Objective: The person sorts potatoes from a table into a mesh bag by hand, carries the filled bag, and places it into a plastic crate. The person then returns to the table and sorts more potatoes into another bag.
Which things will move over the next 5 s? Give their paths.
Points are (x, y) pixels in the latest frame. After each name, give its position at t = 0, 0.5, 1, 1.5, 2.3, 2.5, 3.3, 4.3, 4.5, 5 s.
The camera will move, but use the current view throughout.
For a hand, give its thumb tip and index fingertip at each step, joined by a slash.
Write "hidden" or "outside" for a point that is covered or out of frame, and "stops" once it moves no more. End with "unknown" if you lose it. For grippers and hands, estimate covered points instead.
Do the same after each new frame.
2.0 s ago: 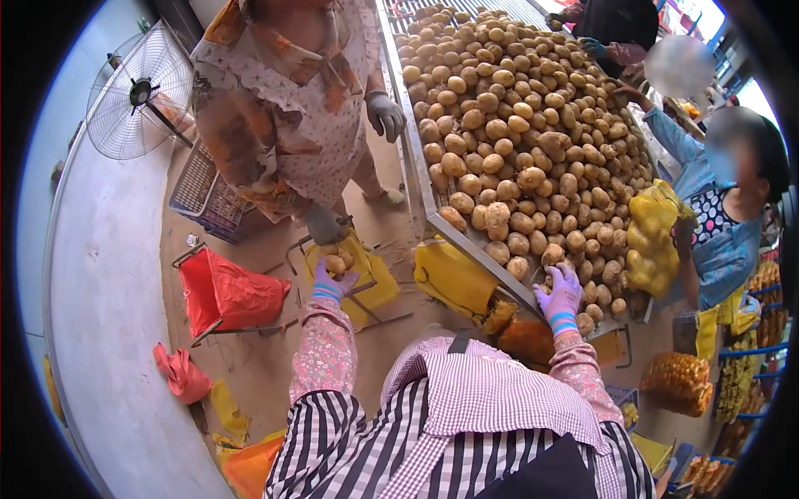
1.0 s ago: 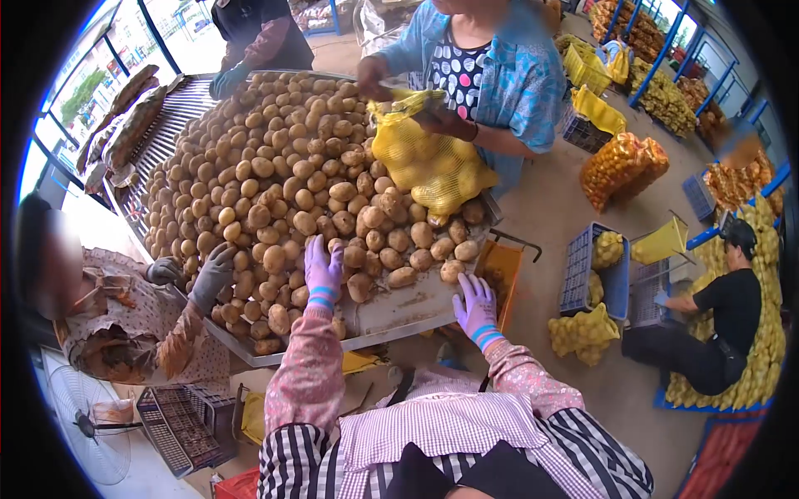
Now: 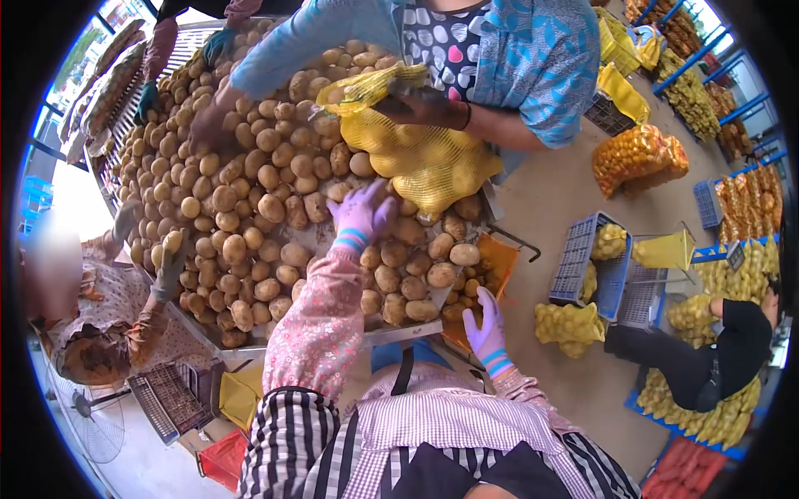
left hand: (393, 202)/(380, 181) (391, 300)/(387, 270) (385, 293)/(370, 258) (310, 184)/(281, 160) (322, 201)/(297, 174) (326, 222)/(304, 195) (337, 187)/(315, 156) (390, 261)/(393, 224) (419, 280)/(424, 247) (381, 331)/(364, 278)
right hand: (465, 313)/(480, 288) (425, 247)/(419, 230) (449, 267)/(463, 241) (476, 293)/(486, 268) (430, 293)/(440, 265) (436, 292)/(450, 264) (369, 158)/(387, 130) (414, 232)/(419, 226) (451, 258)/(457, 245) (474, 305)/(481, 294)

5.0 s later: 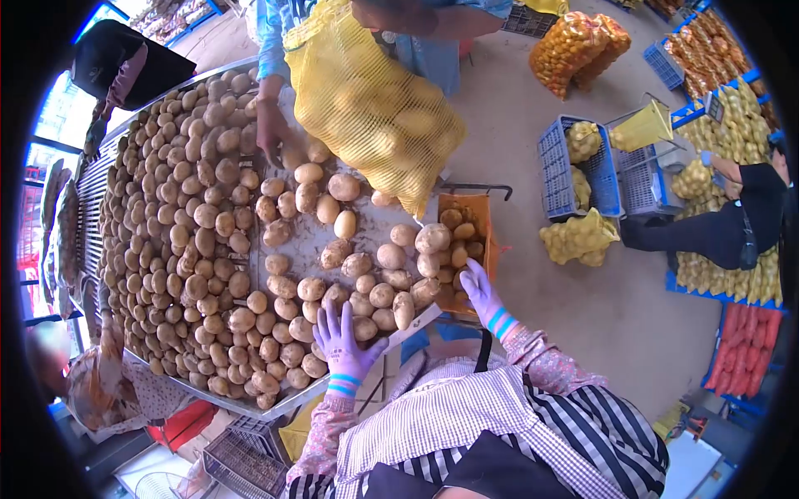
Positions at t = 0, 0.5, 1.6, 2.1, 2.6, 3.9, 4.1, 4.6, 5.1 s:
pale round potato: hidden hidden hidden hidden (355, 283) (417, 275) (439, 287) hidden hidden
pair of large potatoes: hidden hidden hidden hidden hidden (300, 316) (311, 301) (323, 320) (310, 362)
oval potato: hidden hidden hidden hidden hidden (337, 354) (337, 354) (377, 339) (375, 356)
left hand: (386, 341)/(345, 301) (413, 265)/(394, 223) (352, 309)/(311, 269) (388, 266)/(370, 233) (410, 253)/(407, 225) (319, 332)/(286, 320) (326, 314)/(300, 290) (323, 315)/(321, 292) (283, 364)/(300, 338)
right hand: (465, 274)/(469, 258) (469, 254)/(471, 247) (470, 258)/(472, 254) (466, 258)/(465, 253) (458, 264)/(462, 247) (427, 283)/(413, 258) (446, 291)/(436, 268) (395, 321)/(378, 299) (362, 329)/(356, 310)

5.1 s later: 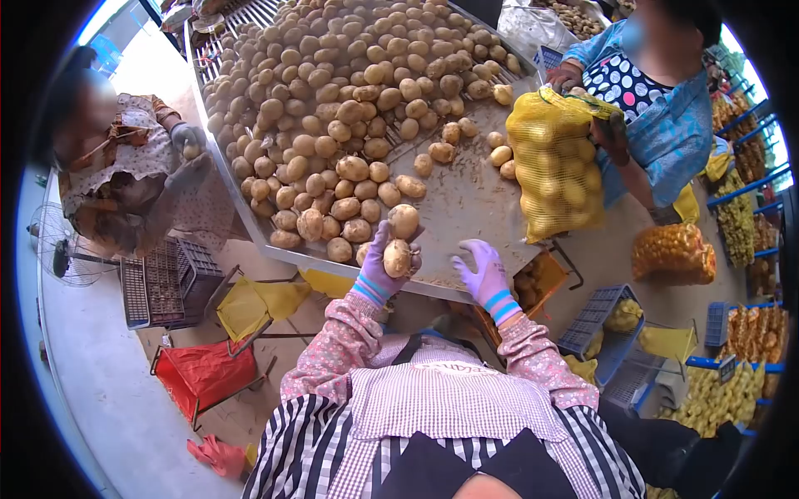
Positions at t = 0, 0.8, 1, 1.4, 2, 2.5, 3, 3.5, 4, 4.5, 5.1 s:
pair of large potatoes: (399, 241) (348, 233) (353, 237) (339, 234) (336, 238) (334, 233) (334, 237) (289, 262) (239, 313) hidden hidden
oval potato: (467, 279) (458, 293) (458, 293) (458, 293) (458, 293) (458, 293) (458, 293) (480, 289) hidden hidden hidden
left hand: (378, 220)/(410, 219) (322, 217)/(351, 211) (345, 214)/(367, 214) (326, 209)/(359, 216) (322, 211)/(353, 215) (312, 210)/(348, 215) (315, 213)/(347, 216) (270, 239)/(293, 242) (223, 300)/(235, 297) (293, 252)/(269, 215) (392, 262)/(396, 218)
right hand: (455, 260)/(463, 245) (353, 251)/(372, 238) (339, 265)/(345, 244) (341, 259)/(349, 255) (331, 250)/(346, 243) (321, 257)/(351, 235) (355, 246)/(355, 246) (438, 261)/(447, 251) (464, 261)/(475, 242) (453, 262)/(463, 253) (452, 261)/(461, 255)

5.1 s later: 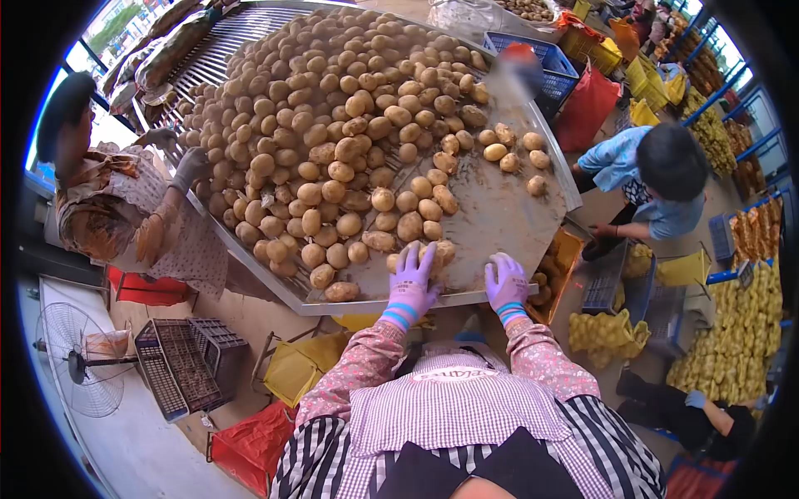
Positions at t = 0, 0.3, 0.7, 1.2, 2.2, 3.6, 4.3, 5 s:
left hand: (437, 284)/(429, 242) (406, 238)/(405, 222) (424, 245)/(419, 214) (470, 267)/(464, 242) (509, 150)/(515, 130) (510, 258)/(508, 225) (495, 269)/(498, 237) (506, 273)/(505, 230)
right hand: (489, 265)/(495, 257) (489, 265)/(495, 256) (486, 271)/(500, 246) (497, 254)/(500, 236) (531, 142)/(537, 124) (516, 218)/(511, 212) (512, 255)/(511, 227) (544, 265)/(553, 246)

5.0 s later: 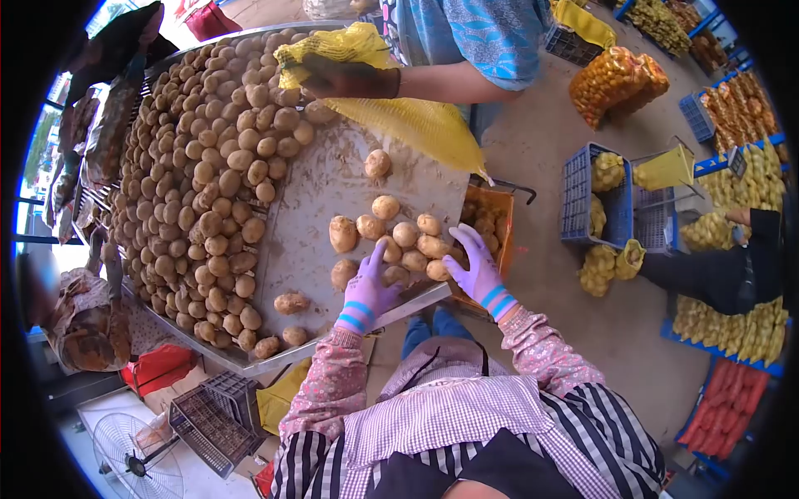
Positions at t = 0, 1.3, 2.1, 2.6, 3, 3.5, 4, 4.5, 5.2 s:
metal bag stand: (489, 243) (489, 243) (489, 243) (489, 243) (485, 281) (480, 285) (484, 269) (477, 253) (477, 249)
small brown potato: (295, 336) (295, 336) (306, 331) (312, 349) (359, 383) (303, 422) (312, 422) (291, 459) hidden
left hand: (401, 286)/(383, 239) (341, 279)/(335, 258) (320, 322)/(316, 305) (330, 346)/(325, 331) (350, 380)/(348, 366) (292, 444)/(295, 430) (305, 444)/(301, 430) (286, 483)/(286, 471) (354, 403)/(363, 393)
right hand: (446, 260)/(453, 233) (436, 271)/(437, 256) (458, 238)/(466, 218) (472, 245)/(475, 232) (477, 301)/(479, 289) (479, 320)/(479, 304) (484, 322)/(484, 307) (484, 316)/(481, 302) (494, 328)/(499, 321)

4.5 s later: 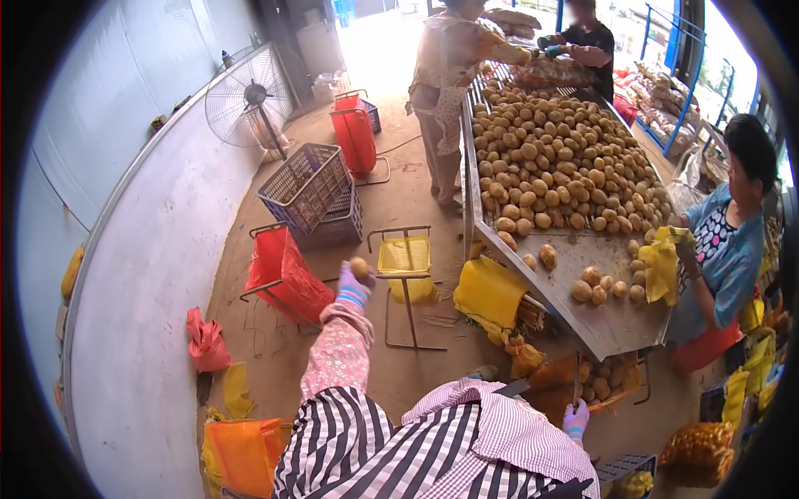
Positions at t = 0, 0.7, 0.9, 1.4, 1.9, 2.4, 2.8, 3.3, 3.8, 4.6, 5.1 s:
orange mesh bag: (589, 384) (589, 384) (589, 384) (589, 384) (591, 390) (590, 384) (592, 384) (600, 382) (606, 379) (597, 383) (607, 377)
metal bag stand: (605, 379) (590, 383) (590, 381) (581, 398) (570, 404) (550, 385) (548, 379) (546, 382) stops
left hand: (339, 258)/(358, 260) (475, 324)/(478, 332) (517, 340)/(516, 346) (568, 384)/(563, 389) (577, 376)/(568, 383) (576, 377)/(558, 378) (579, 376)/(568, 374) (565, 379)/(554, 374) (566, 386)/(562, 368) (613, 410)/(605, 402) (612, 407)/(603, 403)
right hand: (568, 406)/(577, 399) (569, 414)/(571, 417) (576, 412)/(572, 417) (577, 405)/(564, 417) (568, 413)/(568, 416) (569, 405)/(557, 411) (570, 403)/(555, 407) (568, 407)/(559, 416) (599, 417)/(588, 417) (634, 390)/(629, 390) (640, 391)/(643, 390)

